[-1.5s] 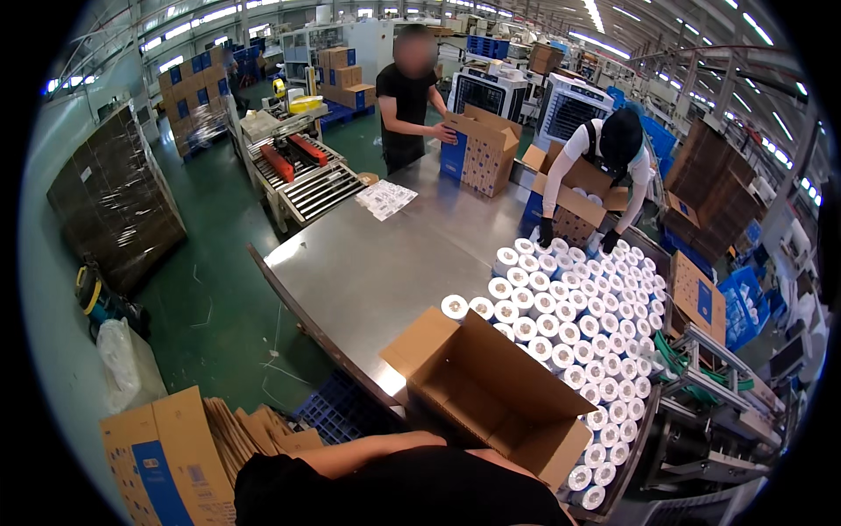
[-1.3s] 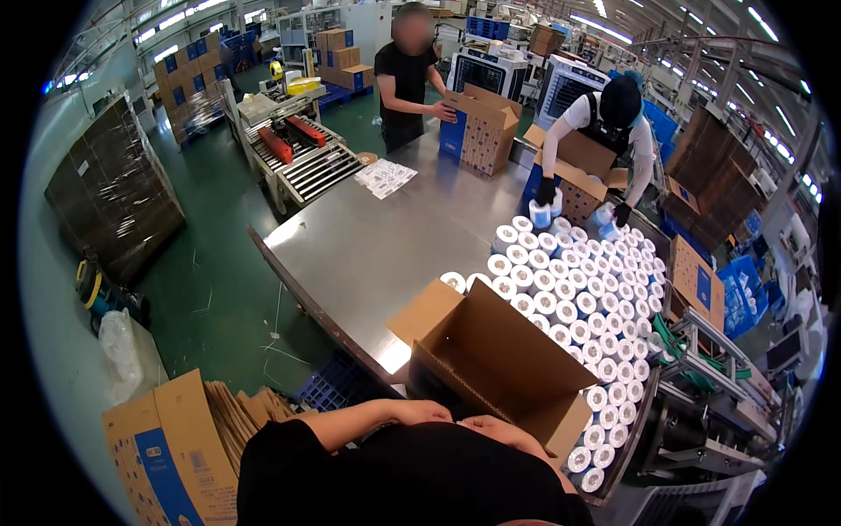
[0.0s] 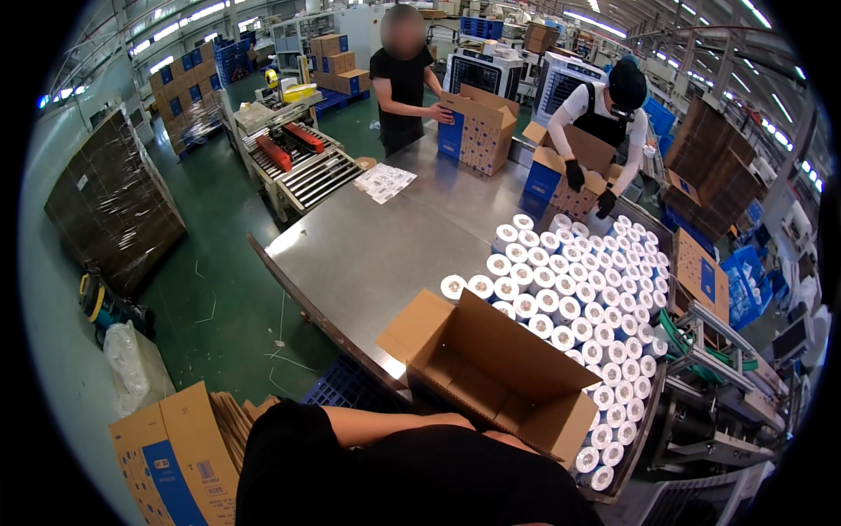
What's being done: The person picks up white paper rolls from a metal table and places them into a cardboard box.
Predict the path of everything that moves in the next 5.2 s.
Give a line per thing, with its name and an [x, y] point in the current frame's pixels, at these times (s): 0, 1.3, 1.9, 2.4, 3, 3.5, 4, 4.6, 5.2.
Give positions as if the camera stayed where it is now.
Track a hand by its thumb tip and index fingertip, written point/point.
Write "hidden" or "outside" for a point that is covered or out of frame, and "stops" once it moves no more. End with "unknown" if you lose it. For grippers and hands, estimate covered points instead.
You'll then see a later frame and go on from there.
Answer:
left hand: [474, 446]/[468, 447] [480, 425]/[472, 430] [481, 422]/[470, 429] [483, 432]/[465, 439] [485, 440]/[467, 445] [485, 437]/[469, 444] [485, 436]/[470, 443] [485, 438]/[473, 445] [443, 419]/[451, 400]
right hand: [476, 447]/[475, 441] [466, 421]/[468, 414] [463, 422]/[463, 413] [466, 436]/[465, 426] [466, 442]/[463, 434] [466, 440]/[464, 433] [465, 438]/[463, 432] [466, 441]/[463, 434] [524, 460]/[515, 454]

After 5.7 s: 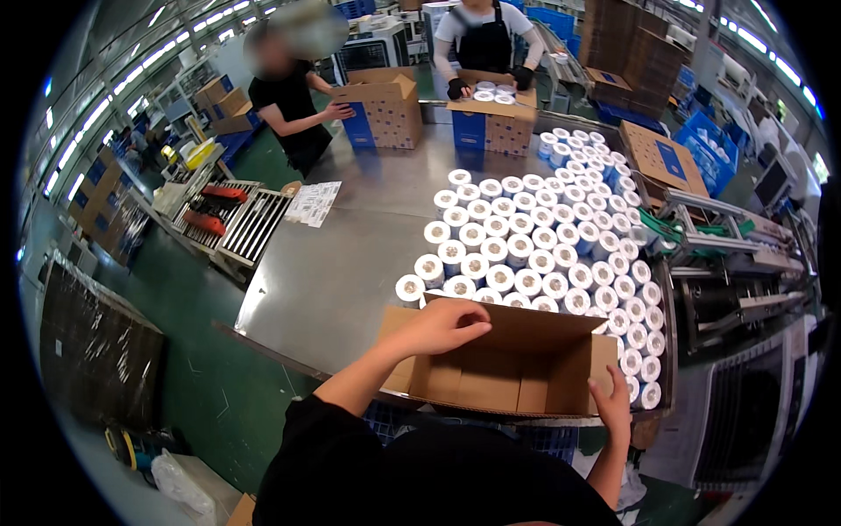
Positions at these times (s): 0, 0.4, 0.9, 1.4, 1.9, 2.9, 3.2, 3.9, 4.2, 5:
open empty brown cardboard box: [502, 360] [489, 369] [489, 360] [488, 357] [500, 365] [463, 357] [455, 359] stops
left hand: [487, 328]/[485, 321] [490, 308]/[481, 304] [440, 182]/[444, 169] [349, 246]/[355, 250] [379, 391]/[375, 387] [462, 321]/[467, 290] [474, 328]/[462, 317] [448, 290]/[450, 277] [314, 316]/[305, 315] [468, 312]/[444, 309]
right hand: [596, 383]/[612, 367] [572, 406]/[582, 396] [571, 405]/[582, 398] [580, 396]/[584, 395] [605, 384]/[611, 381] [550, 394]/[555, 385] [535, 393]/[543, 381] [546, 334]/[550, 329] [556, 324]/[546, 329] [562, 327]/[549, 331]

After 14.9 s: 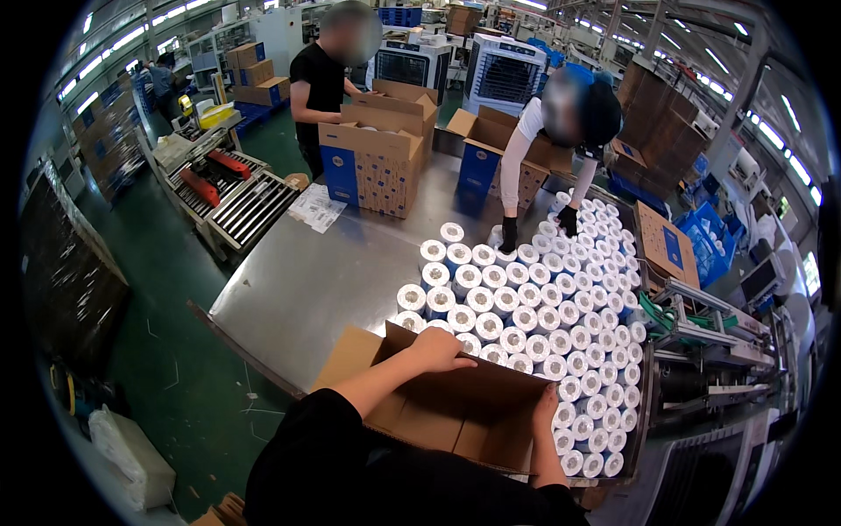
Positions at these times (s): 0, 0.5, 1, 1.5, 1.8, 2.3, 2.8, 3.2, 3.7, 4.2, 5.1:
open empty brown cardboard box: [447, 404] [447, 403] [449, 402] [448, 402] [449, 402] [448, 402] [447, 403] [467, 404] [442, 400] [450, 399] [449, 391]
left hand: [474, 366]/[447, 356] [473, 366]/[446, 356] [473, 366]/[447, 355] [473, 366]/[447, 355] [474, 365]/[447, 355] [473, 366]/[448, 356] [433, 253]/[466, 224] [95, 246]/[143, 53] [436, 257]/[444, 251] [471, 349]/[439, 347] [471, 355]/[439, 350]
right hand: [551, 383]/[538, 391] [552, 384]/[537, 388] [551, 384]/[538, 387] [551, 384]/[537, 390] [552, 384]/[538, 391] [551, 384]/[538, 389] [553, 384]/[540, 389] [552, 388]/[544, 388] [556, 381]/[542, 381] [560, 379]/[550, 377] [564, 376]/[551, 373]

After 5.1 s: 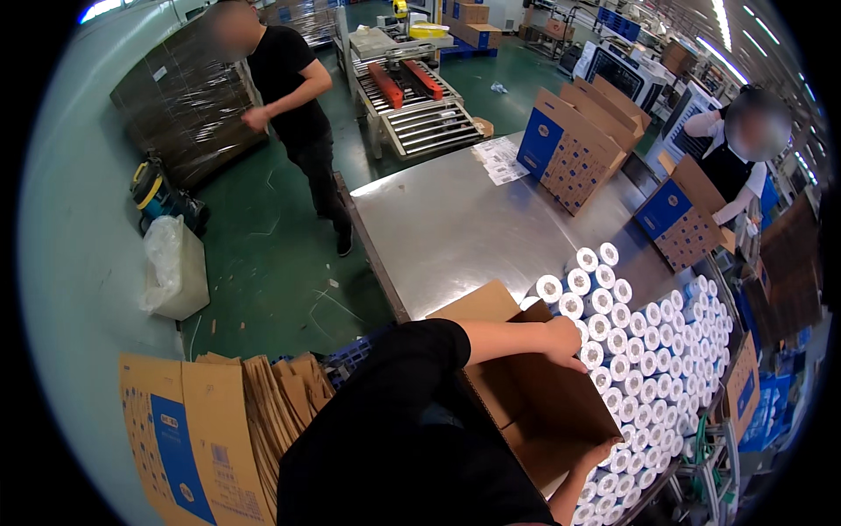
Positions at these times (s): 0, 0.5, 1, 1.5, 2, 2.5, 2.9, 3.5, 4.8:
open empty brown cardboard box: [531, 392] [533, 391] [535, 391] [533, 397] [513, 410] [502, 411] stops
left hand: [582, 373]/[557, 351] [584, 372]/[559, 351] [590, 367]/[564, 346] [594, 358]/[573, 339] [553, 365]/[540, 352] [536, 376]/[530, 363] [544, 373]/[530, 364] [543, 364]/[532, 357] [540, 355]/[529, 351]
right hand: [618, 440]/[607, 431] [619, 438]/[616, 432] [622, 435]/[617, 430] [621, 423]/[605, 428] [586, 424]/[582, 424] [680, 319]/[705, 306] [699, 279]/[726, 263] [618, 255]/[625, 222] [609, 405]/[601, 405]

